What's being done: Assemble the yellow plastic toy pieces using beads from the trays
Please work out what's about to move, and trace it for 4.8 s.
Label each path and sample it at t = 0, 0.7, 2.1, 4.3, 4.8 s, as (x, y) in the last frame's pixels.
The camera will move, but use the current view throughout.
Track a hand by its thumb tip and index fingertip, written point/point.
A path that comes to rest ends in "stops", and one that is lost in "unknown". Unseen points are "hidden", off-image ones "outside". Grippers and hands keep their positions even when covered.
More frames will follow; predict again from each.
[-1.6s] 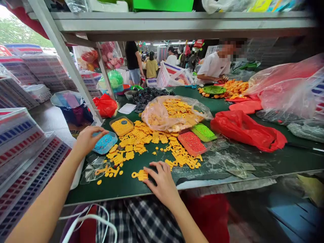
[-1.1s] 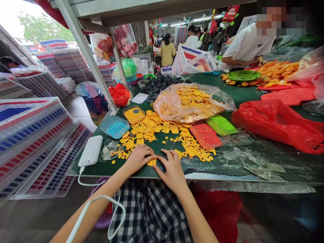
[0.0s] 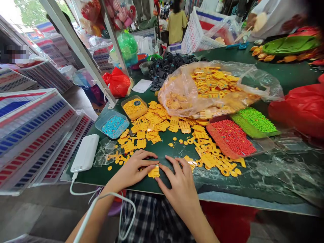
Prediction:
yellow slotted toy piece with ring: (154, 172) (153, 172) (150, 175) (150, 166) (151, 166)
left hand: (154, 165)/(161, 164) (155, 164)/(162, 162) (156, 163)/(152, 165) (138, 108)/(137, 106) (144, 116)/(142, 117)
right hand: (158, 174)/(159, 166) (158, 173)/(159, 169) (157, 176)/(158, 171) (152, 171)/(160, 166) (156, 172)/(158, 163)

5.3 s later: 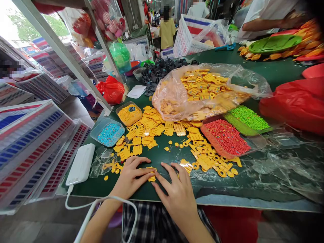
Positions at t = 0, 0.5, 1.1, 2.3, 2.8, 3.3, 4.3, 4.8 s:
left hand: (151, 172)/(156, 171) (149, 169)/(154, 166) (138, 155)/(141, 154) (226, 146)/(233, 140) (228, 145)/(224, 144) (222, 145)/(210, 143) (150, 175)/(155, 173) (151, 176)/(155, 172)
right hand: (154, 179)/(154, 173) (155, 178)/(155, 173) (153, 180)/(153, 172) (284, 200)/(274, 189) (293, 117)/(278, 117) unknown

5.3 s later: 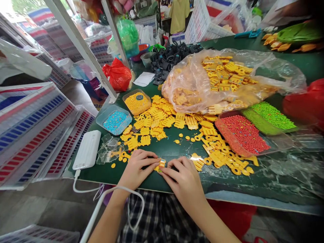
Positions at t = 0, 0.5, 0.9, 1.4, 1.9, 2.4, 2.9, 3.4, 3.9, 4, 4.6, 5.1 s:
small clear plastic cover: hidden hidden hidden hidden hidden hidden hidden hidden (309, 141) outside (213, 148) (157, 161)
left hand: (158, 163)/(161, 163) (156, 182)/(157, 180) (159, 189)/(156, 187) (163, 171)/(163, 170) (174, 169)/(170, 169) (188, 128)/(184, 140) (291, 104)/(270, 117) (320, 91)/(302, 103) (257, 119)/(235, 88) (231, 127)/(213, 98) (165, 153)/(177, 149) (157, 174)/(156, 158)
right hand: (161, 169)/(160, 170) (163, 169)/(160, 168) (168, 170)/(164, 169) (196, 175)/(189, 172) (251, 175)/(242, 172) outside/(307, 153) outside outside (323, 135)/(319, 138) outside (232, 156)/(227, 153) (166, 165)/(157, 158)

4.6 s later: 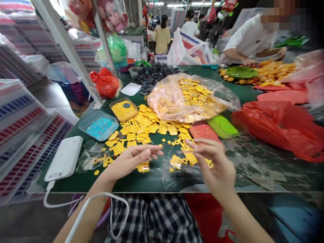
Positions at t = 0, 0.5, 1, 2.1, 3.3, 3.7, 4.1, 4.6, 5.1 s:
yellow slotted toy piece with ring: (143, 167) (142, 165) (142, 167) (176, 147) hidden hidden hidden hidden hidden
small clear plastic cover: (185, 146) (143, 162) (143, 165) (181, 148) hidden hidden hidden hidden hidden
left hand: (151, 150)/(160, 149) (142, 173)/(142, 160) (143, 173)/(141, 161) (152, 177)/(153, 154) (100, 123)/(103, 123) unknown
right hand: (197, 151)/(194, 150) (150, 165)/(143, 160) (147, 170)/(144, 160) (183, 134)/(182, 137) (150, 168)/(146, 162) (149, 166)/(144, 165) (151, 166)/(144, 161) (151, 163)/(148, 156) (148, 164)/(146, 158)

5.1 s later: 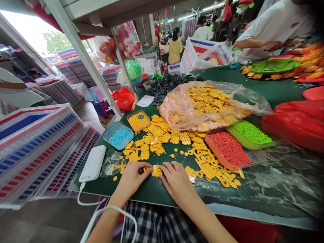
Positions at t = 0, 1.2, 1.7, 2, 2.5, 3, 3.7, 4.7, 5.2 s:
left hand: (153, 169)/(153, 170) (124, 145)/(122, 145) (147, 149)/(148, 151) (164, 165)/(164, 166) (161, 158)/(161, 160) (161, 160)/(161, 161) (161, 160)/(163, 162) (143, 127)/(138, 127) (142, 120)/(139, 122)
right hand: (160, 174)/(158, 168) (160, 174)/(157, 166) (161, 172)/(162, 164) (161, 171)/(163, 164) (161, 171)/(164, 163) (160, 173)/(162, 161) (161, 172)/(164, 164) (158, 171)/(163, 163) (158, 172)/(163, 161)

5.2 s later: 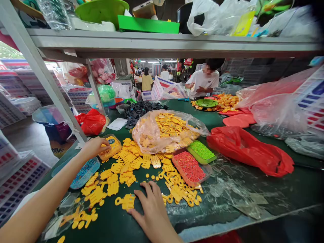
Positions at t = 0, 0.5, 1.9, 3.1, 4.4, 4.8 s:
left hand: (113, 147)/(109, 148) (128, 196)/(129, 197) (127, 201)/(130, 202) (121, 196)/(126, 193) (126, 200)/(129, 197) (126, 200)/(129, 196)
right hand: (128, 210)/(134, 193) (137, 206)/(133, 201) (186, 168)/(182, 161) (185, 170)/(188, 173) (132, 201)/(130, 202) (132, 202)/(128, 200)

